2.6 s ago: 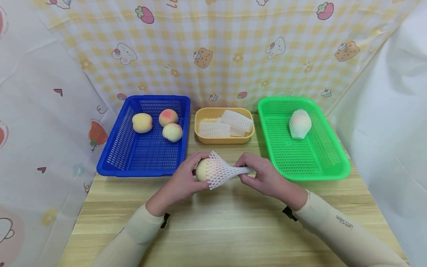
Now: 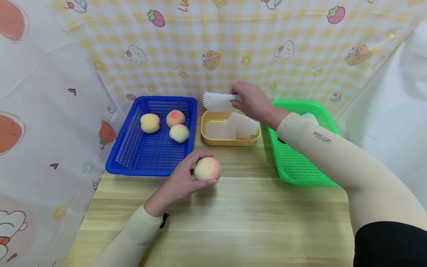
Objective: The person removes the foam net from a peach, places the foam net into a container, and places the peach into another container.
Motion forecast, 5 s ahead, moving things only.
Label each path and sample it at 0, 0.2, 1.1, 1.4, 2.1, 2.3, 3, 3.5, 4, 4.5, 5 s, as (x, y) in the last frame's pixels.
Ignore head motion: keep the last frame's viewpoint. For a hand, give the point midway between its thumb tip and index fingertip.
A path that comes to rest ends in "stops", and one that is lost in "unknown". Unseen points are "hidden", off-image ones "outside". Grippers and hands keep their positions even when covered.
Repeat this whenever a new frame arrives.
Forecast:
yellow-pink peach: (207, 170) (207, 169) (205, 170) (204, 170) (203, 170) (204, 170) (207, 170) (207, 169) (208, 169) (209, 170) (193, 156)
white foam net: (219, 102) (218, 101) (212, 123) (213, 125) (213, 126) (220, 126) stops
left hand: (212, 168) (211, 168) (209, 169) (209, 169) (207, 169) (208, 169) (211, 168) (212, 168) (213, 168) (213, 169) (198, 155)
right hand: (229, 100) (226, 100) (220, 126) (219, 133) (218, 131) (218, 129) (231, 139) (236, 155) (243, 165) (245, 168) (244, 169)

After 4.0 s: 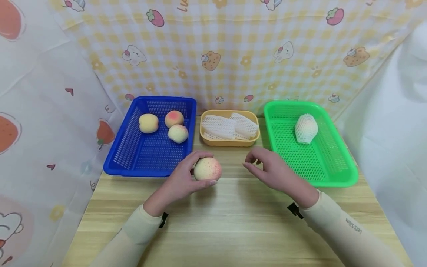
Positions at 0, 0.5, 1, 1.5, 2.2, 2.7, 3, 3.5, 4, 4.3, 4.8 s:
yellow-pink peach: (207, 170) (209, 171) (193, 157) (160, 126) (150, 113) (154, 122) (157, 127) (160, 132) (160, 135) stops
left hand: (212, 168) (213, 169) (197, 155) (164, 123) (154, 110) (157, 121) (159, 128) (161, 132) (162, 136) stops
right hand: (243, 166) (245, 168) (244, 170) (245, 172) (244, 175) (242, 177) (243, 178) (243, 179) (241, 180) stops

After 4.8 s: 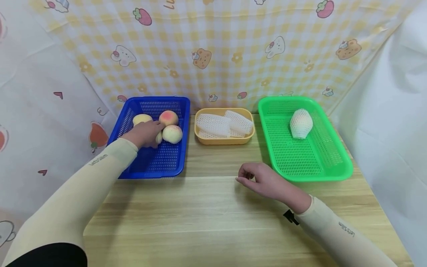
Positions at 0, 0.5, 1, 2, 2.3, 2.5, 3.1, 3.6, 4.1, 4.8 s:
left hand: (157, 138) (157, 130) (193, 142) (221, 182) (220, 181) (220, 182) (220, 184) stops
right hand: (236, 181) (239, 181) (239, 180) (239, 180) (239, 180) (240, 178) (278, 143) (301, 113) (299, 113) (293, 121)

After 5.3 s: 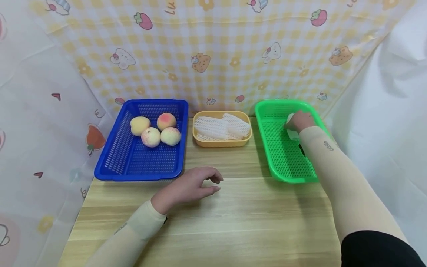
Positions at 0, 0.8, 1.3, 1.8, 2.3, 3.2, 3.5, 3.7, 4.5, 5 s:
yellow-pink peach: (296, 124) (294, 122) (292, 118) (287, 121) (280, 127) (244, 155) (238, 162) (236, 164) (232, 178) (230, 182)
white foam net: (294, 126) (293, 123) (291, 119) (286, 121) (279, 127) (242, 155) (236, 163) (234, 164) (229, 179) (228, 182)
right hand: (291, 122) (290, 119) (287, 115) (283, 118) (275, 126) (236, 158) (230, 166) (228, 168) (224, 181) (222, 185)

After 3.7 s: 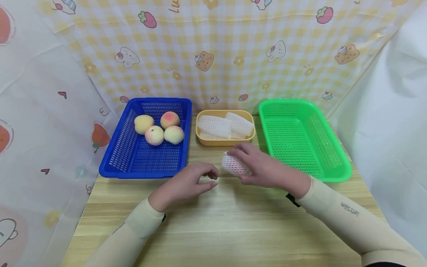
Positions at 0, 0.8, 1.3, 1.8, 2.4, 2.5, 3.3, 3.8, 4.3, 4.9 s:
yellow-pink peach: (239, 163) (234, 177) (233, 181) (234, 182) (234, 181) (234, 181) (234, 181) (233, 181) (233, 180) (234, 177)
white foam net: (237, 163) (232, 178) (230, 181) (232, 182) (233, 181) (233, 181) (232, 181) (231, 181) (231, 180) (232, 177)
right hand: (231, 167) (227, 180) (225, 184) (225, 185) (232, 181) (233, 181) (231, 182) (228, 182) (230, 180) (231, 178)

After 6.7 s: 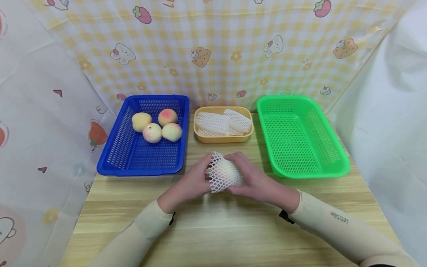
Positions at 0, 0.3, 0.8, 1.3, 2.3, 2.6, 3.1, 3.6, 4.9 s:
yellow-pink peach: (225, 174) (224, 172) (223, 172) (219, 171) (213, 167) (209, 166) (204, 162) (202, 162) (201, 161)
white foam net: (224, 173) (224, 171) (223, 171) (223, 171) (225, 171) (228, 168) (231, 166) (235, 159) (224, 123)
left hand: (222, 173) (223, 170) (222, 172) (221, 172) (214, 168) (212, 165) (207, 161) (205, 160) (203, 159)
right hand: (222, 174) (222, 174) (221, 174) (222, 174) (231, 176) (235, 173) (238, 169) (242, 159) (230, 122)

